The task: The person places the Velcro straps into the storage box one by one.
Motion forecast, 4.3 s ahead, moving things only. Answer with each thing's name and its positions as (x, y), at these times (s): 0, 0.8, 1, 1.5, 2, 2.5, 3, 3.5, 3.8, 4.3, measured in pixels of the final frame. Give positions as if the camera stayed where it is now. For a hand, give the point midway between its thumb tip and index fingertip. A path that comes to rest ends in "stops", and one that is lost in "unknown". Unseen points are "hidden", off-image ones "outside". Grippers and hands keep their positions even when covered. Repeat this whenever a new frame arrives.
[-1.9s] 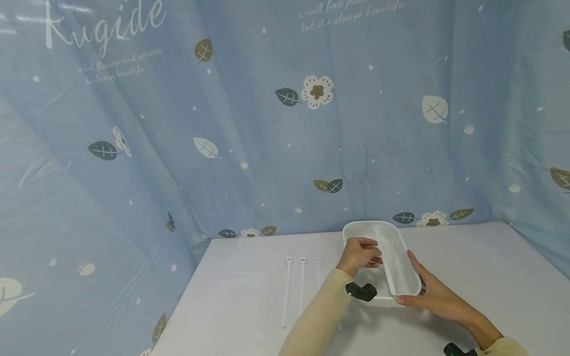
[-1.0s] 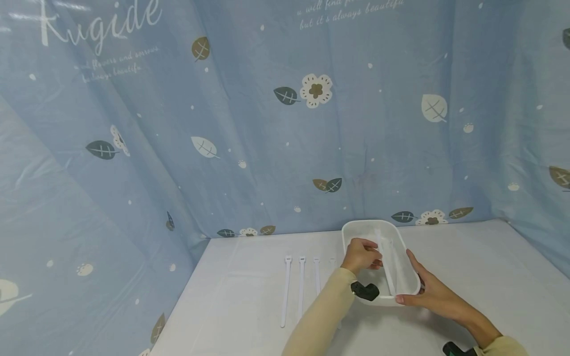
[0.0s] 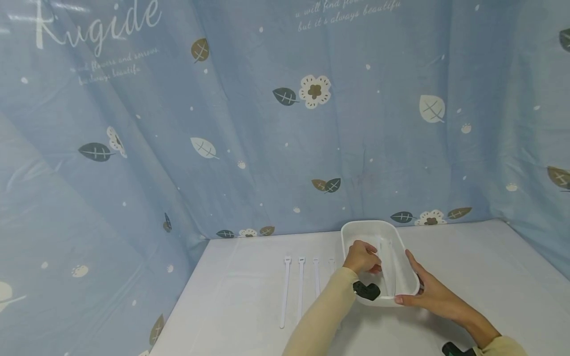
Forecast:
left hand: (380, 260) (383, 257) (386, 254) (368, 248) (341, 244) (316, 244) (294, 242) (280, 241) (277, 241) (274, 245)

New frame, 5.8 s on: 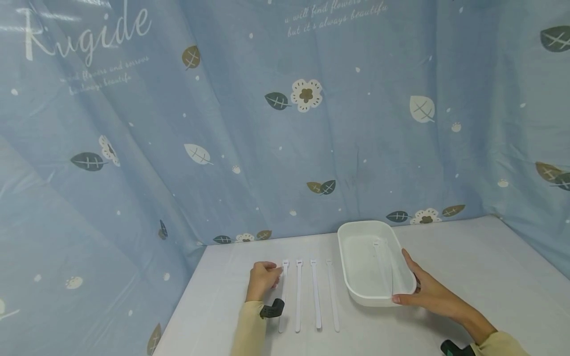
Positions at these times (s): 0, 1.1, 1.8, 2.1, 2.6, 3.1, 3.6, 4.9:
white Velcro strap: (283, 295) (283, 295) (285, 294) (286, 291) (287, 289) (287, 281) (289, 275) (308, 260)
left hand: (276, 271) (281, 283) (282, 286) (283, 286) (283, 281) (283, 271) (284, 265) (303, 249)

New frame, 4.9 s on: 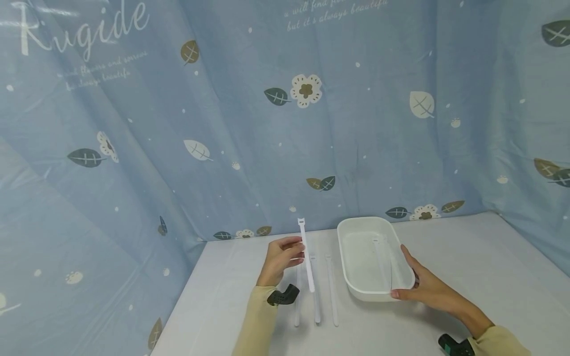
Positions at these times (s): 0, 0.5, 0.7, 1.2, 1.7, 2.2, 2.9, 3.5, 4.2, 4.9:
white Velcro strap: (307, 255) (315, 250) (318, 249) (329, 246) (342, 243) (354, 242) (363, 246) (369, 253) (375, 257) (375, 262)
left hand: (302, 245) (310, 241) (314, 240) (324, 236) (338, 232) (350, 231) (359, 236) (364, 242) (370, 246) (371, 251)

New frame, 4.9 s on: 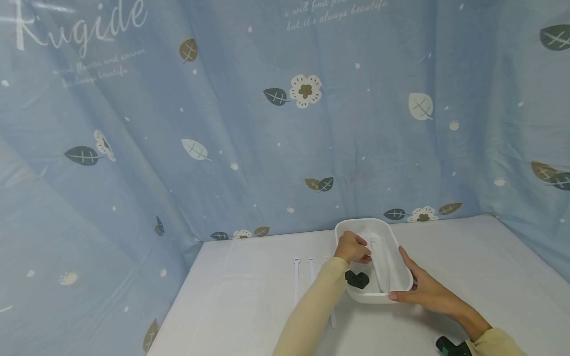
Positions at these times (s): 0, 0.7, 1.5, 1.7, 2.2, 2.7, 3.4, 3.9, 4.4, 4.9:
left hand: (369, 252) (369, 254) (370, 251) (371, 247) (369, 242) (352, 240) (325, 236) (304, 238) (290, 241) (287, 244)

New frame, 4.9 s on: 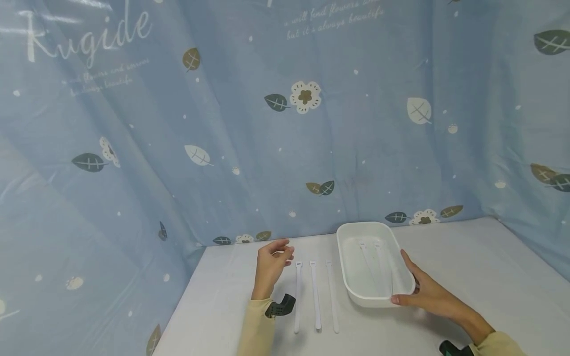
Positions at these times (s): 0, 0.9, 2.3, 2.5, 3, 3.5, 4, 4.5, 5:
left hand: (289, 247) (290, 259) (293, 273) (294, 273) (297, 277) (298, 284) stops

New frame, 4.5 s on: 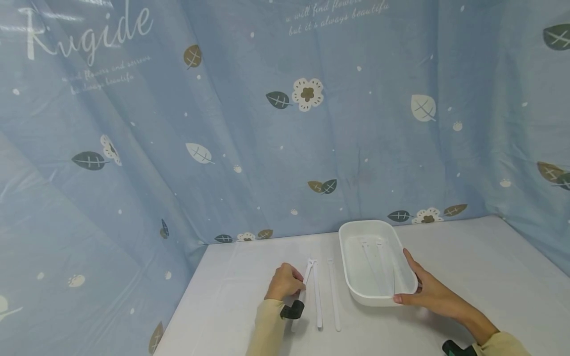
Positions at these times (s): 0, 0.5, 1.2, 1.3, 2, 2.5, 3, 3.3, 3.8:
white Velcro strap: (302, 294) (302, 291) (303, 285) (304, 284) (309, 278) (313, 273) (317, 263) (323, 258) (330, 256)
left hand: (302, 289) (300, 287) (301, 278) (302, 276) (306, 270) (309, 264) (314, 255) (319, 250) (327, 247)

